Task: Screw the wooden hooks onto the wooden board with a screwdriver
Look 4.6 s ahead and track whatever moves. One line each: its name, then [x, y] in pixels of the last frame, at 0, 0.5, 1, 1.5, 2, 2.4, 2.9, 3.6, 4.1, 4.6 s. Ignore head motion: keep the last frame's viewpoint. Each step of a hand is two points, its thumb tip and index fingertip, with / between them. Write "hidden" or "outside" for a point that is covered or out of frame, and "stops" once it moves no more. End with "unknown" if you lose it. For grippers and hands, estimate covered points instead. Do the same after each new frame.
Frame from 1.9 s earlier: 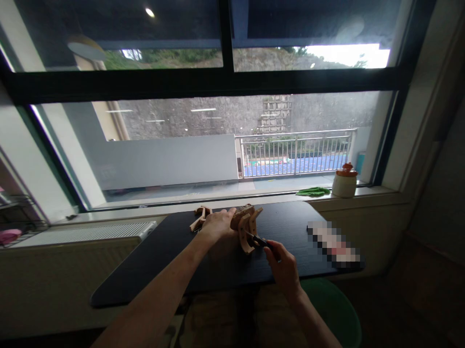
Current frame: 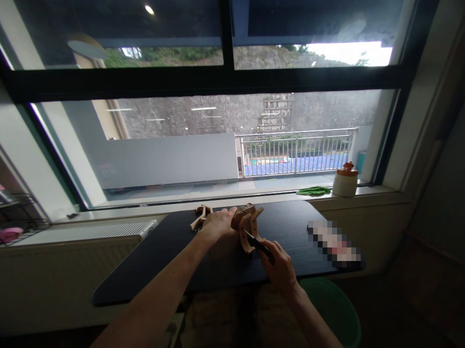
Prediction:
black-handled screwdriver: [260, 247] [261, 236] [253, 238] [253, 238] [250, 237] [255, 240] [253, 239] [257, 236] [260, 243] [256, 246]
right hand: [265, 252]/[261, 244] [262, 238]/[264, 240] [257, 238]/[261, 244] [254, 240]/[258, 242] [254, 240]/[255, 243] [252, 240]/[254, 244] [253, 239]/[256, 244] [262, 244]/[252, 237] [266, 249]/[260, 239] [261, 252]/[256, 240]

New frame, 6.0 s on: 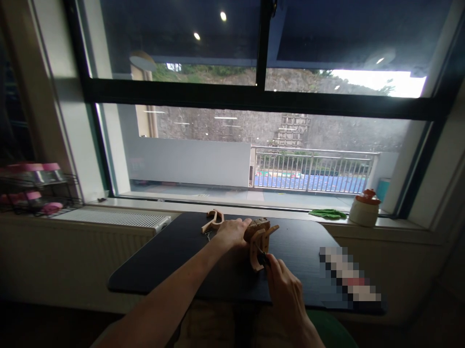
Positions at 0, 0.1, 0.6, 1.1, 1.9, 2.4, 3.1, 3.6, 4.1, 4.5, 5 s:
black-handled screwdriver: [264, 260] [262, 260] [269, 261] [269, 261] [267, 257] [268, 257] [269, 258] [271, 262] [272, 264] [281, 253] [289, 253]
wooden board with two hooks attached: [254, 234] [253, 234] [253, 234] [254, 234] [253, 234] [253, 235] [253, 234] [254, 234] [255, 236] [270, 226] [276, 221]
left hand: [253, 245]/[250, 224] [253, 245]/[250, 224] [253, 246]/[250, 225] [253, 247]/[250, 226] [253, 247]/[250, 225] [253, 247]/[251, 226] [253, 247]/[251, 225] [253, 247]/[250, 226] [256, 246]/[251, 227] [269, 231]/[268, 219] [279, 226]/[276, 224]
right hand: [271, 269]/[267, 255] [271, 272]/[265, 256] [271, 266]/[272, 261] [273, 266]/[273, 262] [274, 264]/[271, 261] [274, 262]/[272, 262] [276, 264]/[273, 260] [277, 269]/[275, 262] [280, 273]/[278, 254] [289, 263]/[286, 251] [292, 263]/[292, 250]

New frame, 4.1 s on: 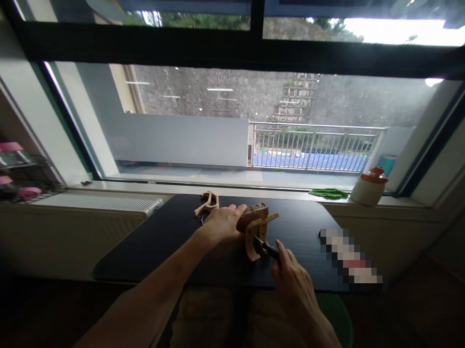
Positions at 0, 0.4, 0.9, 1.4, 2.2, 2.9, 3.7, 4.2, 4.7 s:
black-handled screwdriver: [269, 250] [278, 238] [287, 238] [289, 239] [289, 240] [287, 236] [290, 240] [281, 245] [276, 237]
wooden board with two hooks attached: [250, 221] [267, 210] [274, 204] [275, 203] [275, 204] [274, 204] [275, 207] [271, 215] [263, 213]
left hand: [250, 233]/[246, 211] [266, 216]/[265, 202] [277, 210]/[274, 207] [277, 209]/[275, 207] [277, 210]/[274, 207] [276, 210]/[273, 207] [276, 214]/[273, 205] [269, 225]/[272, 208] [258, 223]/[263, 200]
right hand: [277, 260]/[275, 240] [287, 250]/[284, 236] [290, 248]/[290, 235] [290, 247]/[290, 235] [290, 245]/[291, 239] [292, 240]/[287, 236] [293, 246]/[293, 237] [285, 253]/[286, 242] [277, 241]/[277, 235]

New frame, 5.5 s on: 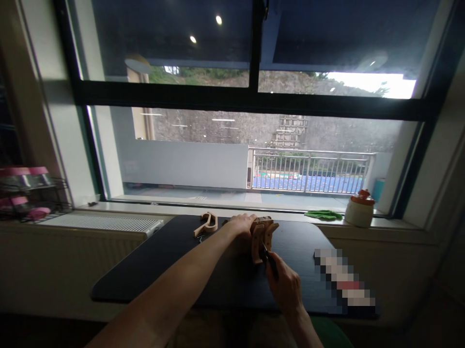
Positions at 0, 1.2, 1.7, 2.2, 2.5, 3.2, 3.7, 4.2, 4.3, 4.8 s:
wooden board with two hooks attached: [259, 232] [259, 233] [257, 232] [252, 234] [244, 234] stops
left hand: [256, 242]/[257, 219] [254, 242]/[257, 219] [259, 241]/[260, 219] [249, 235]/[249, 228] [260, 249]/[265, 243] [260, 249]/[263, 240] [258, 251]/[259, 251] [261, 240]/[263, 252] stops

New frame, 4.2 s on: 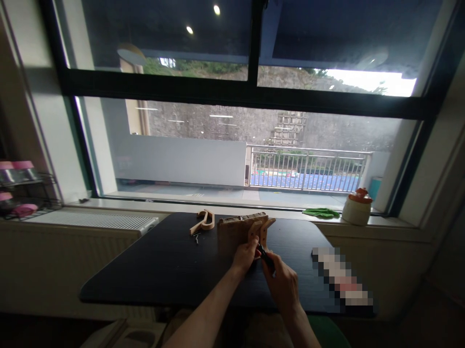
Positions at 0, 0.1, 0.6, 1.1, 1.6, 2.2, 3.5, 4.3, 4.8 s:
wooden board with two hooks attached: [240, 233] [241, 233] [240, 234] [241, 234] [242, 234] [242, 234] [251, 231] stops
left hand: [259, 238]/[261, 251] [260, 239]/[262, 252] [257, 237]/[264, 254] [256, 239]/[264, 253] [256, 240]/[262, 255] [258, 240]/[262, 255] [248, 238]/[251, 215] [247, 235]/[250, 218] [246, 234]/[249, 218]

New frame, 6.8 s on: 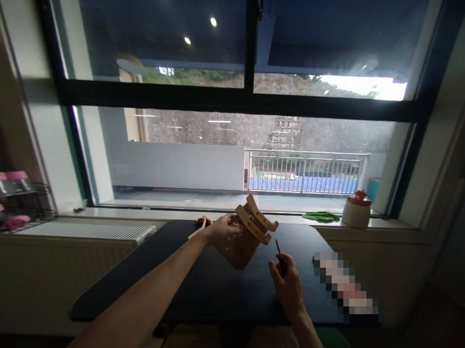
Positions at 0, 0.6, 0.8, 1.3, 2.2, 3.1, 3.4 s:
black-handled screwdriver: [281, 261] [286, 271] [286, 271] [285, 271] [271, 273] [278, 275] [285, 269]
wooden board with two hooks attached: [241, 240] [255, 260] [256, 260] [255, 262] [245, 265] stops
curved wooden hook: [199, 228] [199, 228] [199, 228] [199, 228] [199, 228] [184, 216] [233, 242]
left hand: [243, 231]/[242, 220] [252, 249]/[254, 234] [253, 249]/[253, 234] [252, 249]/[252, 237] [233, 259]/[229, 256] [183, 225]/[184, 225] [212, 260]/[218, 252]
right hand: [273, 262]/[277, 256] [278, 263]/[281, 248] [278, 263]/[281, 249] [278, 262]/[281, 248] [264, 270]/[265, 262] [270, 268]/[269, 263] [276, 262]/[272, 261]

